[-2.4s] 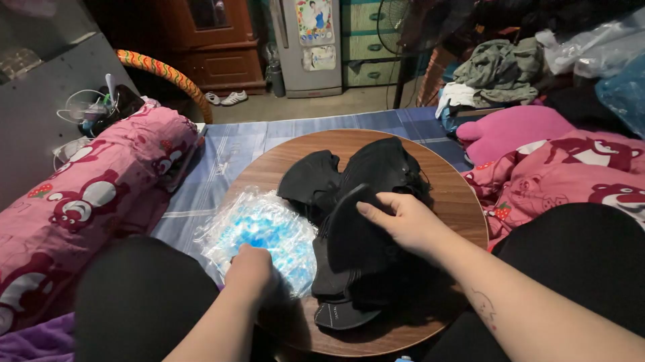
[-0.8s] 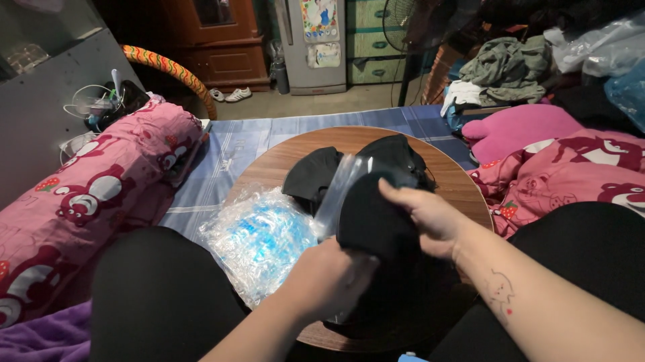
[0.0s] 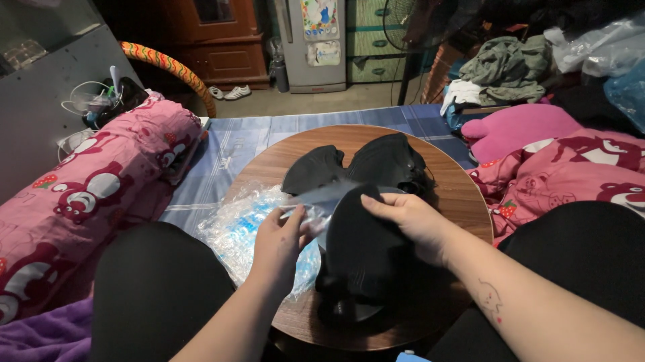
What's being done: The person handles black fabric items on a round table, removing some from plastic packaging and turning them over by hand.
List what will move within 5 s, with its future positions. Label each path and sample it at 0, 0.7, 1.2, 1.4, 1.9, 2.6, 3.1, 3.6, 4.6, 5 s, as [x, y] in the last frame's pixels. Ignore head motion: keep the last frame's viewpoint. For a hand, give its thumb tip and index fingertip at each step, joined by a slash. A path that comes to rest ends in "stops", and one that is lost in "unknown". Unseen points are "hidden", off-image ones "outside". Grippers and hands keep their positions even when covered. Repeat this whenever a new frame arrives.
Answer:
stack of black face masks: [365, 244] [378, 247] [375, 249] [375, 252] [373, 251] [352, 237] [349, 241] [363, 243] [383, 243] [373, 235]
clear plastic bag: [321, 206] [330, 227] [336, 210] [337, 212] [336, 204] [315, 178] [336, 191] [339, 191] [338, 191] [349, 198]
left hand: [303, 204]/[303, 206] [317, 214]/[314, 217] [296, 209]/[298, 219] [310, 214]/[311, 224] [275, 214]/[301, 219] [295, 189]/[316, 185] [319, 206]/[334, 204] [331, 210]/[340, 184] [366, 235]/[375, 211] [343, 216]/[353, 196]
right hand: [358, 200]/[355, 212] [357, 216]/[360, 222] [363, 218]/[371, 227] [356, 222]/[363, 231] [358, 221]/[366, 232] [356, 230]/[349, 220] [351, 240]/[350, 230] [345, 217]/[349, 227] [377, 188]/[375, 205] [358, 208]/[356, 208]

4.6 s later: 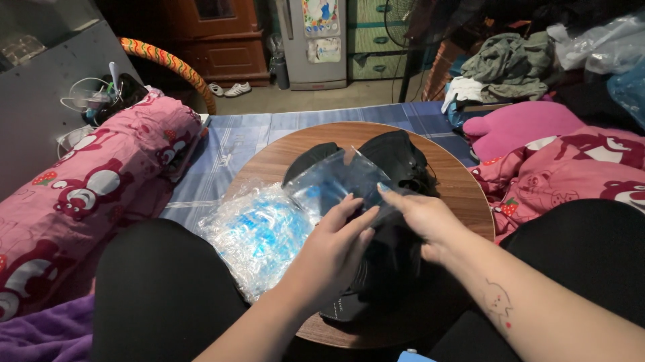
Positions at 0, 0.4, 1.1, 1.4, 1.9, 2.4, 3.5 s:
stack of black face masks: [385, 241] [375, 234] [370, 222] [384, 215] [368, 235] [368, 238] [372, 206]
clear plastic bag: [340, 189] [351, 197] [360, 201] [373, 198] [376, 232] [374, 233] [374, 201]
left hand: [368, 234]/[377, 209] [345, 214]/[355, 194] [406, 258]/[415, 231] [413, 264]/[420, 236] [324, 203]/[330, 217] [345, 219]/[346, 234] [313, 195]/[336, 196]
right hand: [378, 186]/[377, 203] [360, 207]/[358, 206] [391, 204]/[385, 210] [396, 207]/[398, 208] [357, 238]/[362, 213] [363, 230]/[353, 216] [409, 156]/[393, 167]

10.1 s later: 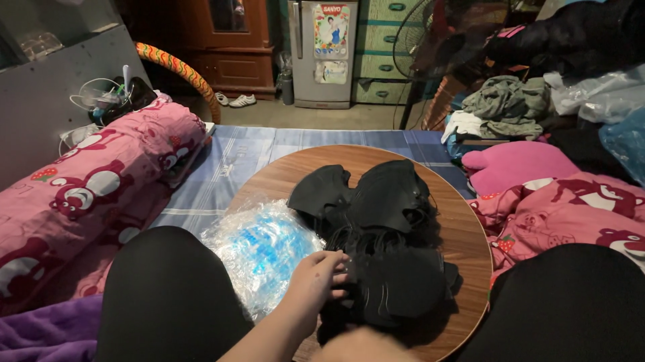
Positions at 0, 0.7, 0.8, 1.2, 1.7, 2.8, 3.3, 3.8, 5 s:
black face mask: [403, 282] [398, 286] [393, 280] [392, 282] [390, 280] [369, 270] [331, 239] [318, 232] hidden
black face mask: hidden hidden hidden hidden hidden hidden [394, 293] [394, 288] [368, 260]
left hand: [343, 255]/[349, 259] [345, 258]/[350, 261] [342, 256]/[349, 259] [328, 252]/[338, 251] [328, 252]/[337, 252] [364, 247]/[381, 261] [312, 225]/[333, 234] [297, 227]/[317, 237] [321, 223]/[369, 242]
right hand: [314, 361]/[318, 353] [399, 289]/[400, 257] [405, 264]/[405, 254] [396, 238]/[407, 242] [373, 263]/[383, 245] [363, 235]/[365, 249] [380, 227]/[388, 240] [383, 279]/[395, 256] [367, 230]/[371, 235]

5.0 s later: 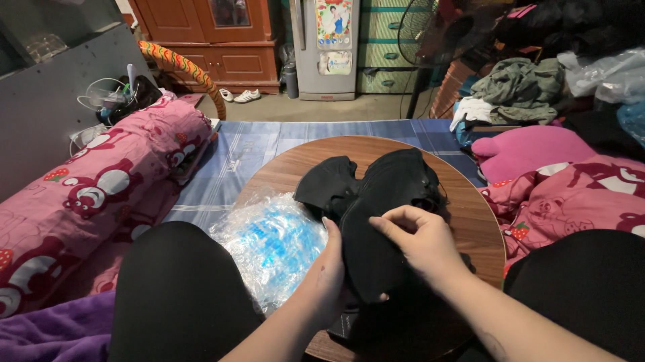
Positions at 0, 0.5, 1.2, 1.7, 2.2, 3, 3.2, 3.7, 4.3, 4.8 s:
black face mask: [375, 251] [376, 254] [367, 251] [335, 225] [325, 221] [332, 230] [332, 231] hidden hidden hidden
black face mask: hidden hidden hidden [406, 284] [404, 277] [411, 256] [410, 251] [372, 243] [369, 247] [371, 250]
left hand: [326, 215]/[376, 234] [363, 226]/[379, 232] [357, 230]/[368, 250] [314, 215]/[336, 232] [307, 218]/[327, 233] [314, 221]/[333, 232] [317, 221]/[335, 235] [322, 209]/[361, 242] [320, 213]/[375, 228] [364, 233]/[375, 240]
right hand: [373, 222]/[378, 227] [373, 223]/[379, 229] [369, 239]/[375, 231] [385, 230]/[390, 224] [393, 282]/[400, 242] [406, 212]/[406, 207] [412, 196]/[420, 199] [381, 219]/[379, 209] [374, 225]/[374, 213] [373, 228]/[372, 217]

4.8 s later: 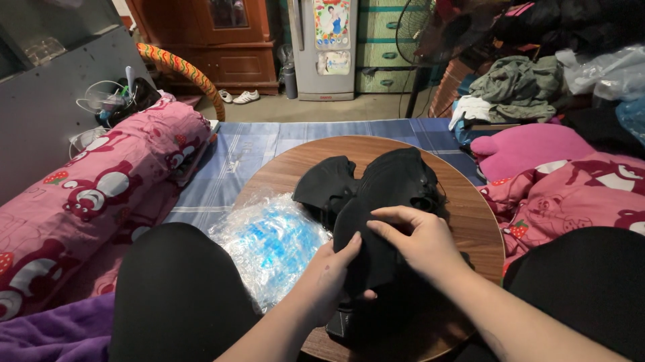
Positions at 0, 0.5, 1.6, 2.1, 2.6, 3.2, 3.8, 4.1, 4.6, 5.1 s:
black face mask: [369, 249] [366, 252] [326, 222] [329, 228] [337, 233] [339, 231] hidden hidden hidden hidden
black face mask: hidden hidden [403, 265] [400, 263] [405, 260] [405, 239] [374, 243] [371, 248] [370, 252] [366, 252]
left hand: [363, 233]/[373, 239] [362, 236]/[375, 249] [300, 212]/[331, 223] [302, 215]/[329, 226] [316, 214]/[338, 232] [318, 214]/[341, 234] [338, 214]/[368, 245] [326, 215]/[373, 231] [361, 222]/[380, 242] [372, 234]/[378, 243]
right hand: [372, 227]/[371, 217] [370, 229]/[365, 205] [383, 247]/[388, 226] [388, 266]/[397, 217] [393, 243]/[398, 214] [406, 194]/[410, 196] [381, 214]/[377, 214] [373, 222]/[372, 214] [370, 227]/[369, 212] [368, 229]/[362, 207]

